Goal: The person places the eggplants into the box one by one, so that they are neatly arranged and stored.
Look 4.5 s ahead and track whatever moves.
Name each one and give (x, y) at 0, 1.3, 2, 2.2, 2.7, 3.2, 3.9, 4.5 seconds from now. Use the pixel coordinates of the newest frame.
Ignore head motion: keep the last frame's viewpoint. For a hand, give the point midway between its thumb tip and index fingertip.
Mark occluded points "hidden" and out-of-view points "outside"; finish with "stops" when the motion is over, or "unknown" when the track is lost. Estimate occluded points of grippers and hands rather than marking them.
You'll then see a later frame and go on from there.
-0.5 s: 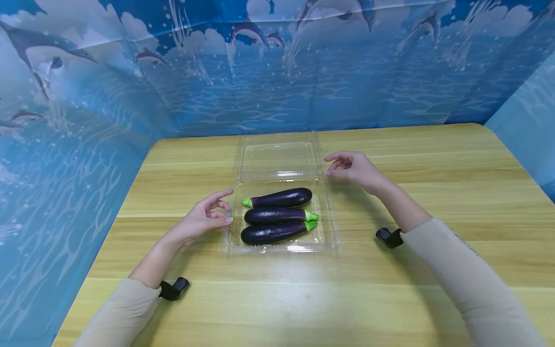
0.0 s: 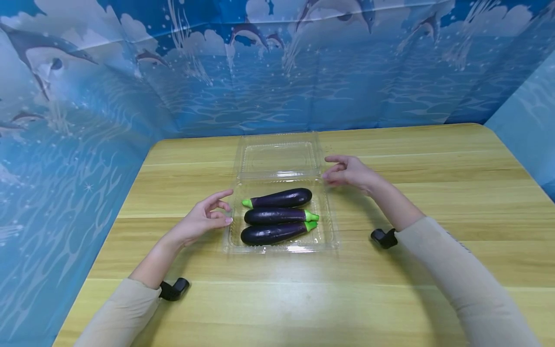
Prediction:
clear plastic clamshell box: (278, 183) (278, 178) (279, 176) (279, 177) (279, 181) (279, 194) (280, 207) (280, 209)
right hand: (334, 168) (331, 165) (331, 167) (331, 169) (332, 172) (332, 173) (338, 180) (338, 176)

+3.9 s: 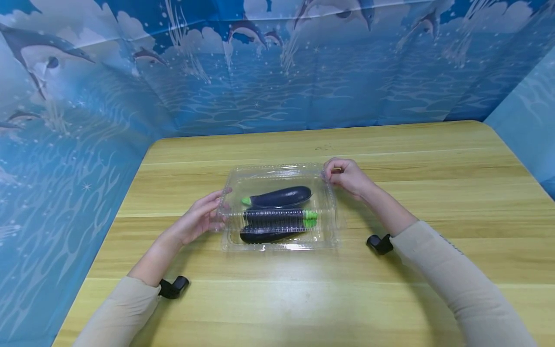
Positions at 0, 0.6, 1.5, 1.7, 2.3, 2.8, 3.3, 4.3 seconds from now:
left hand: (234, 195) (233, 196) (235, 198) (234, 198) (235, 219) stops
right hand: (337, 178) (337, 175) (342, 204) (340, 209) stops

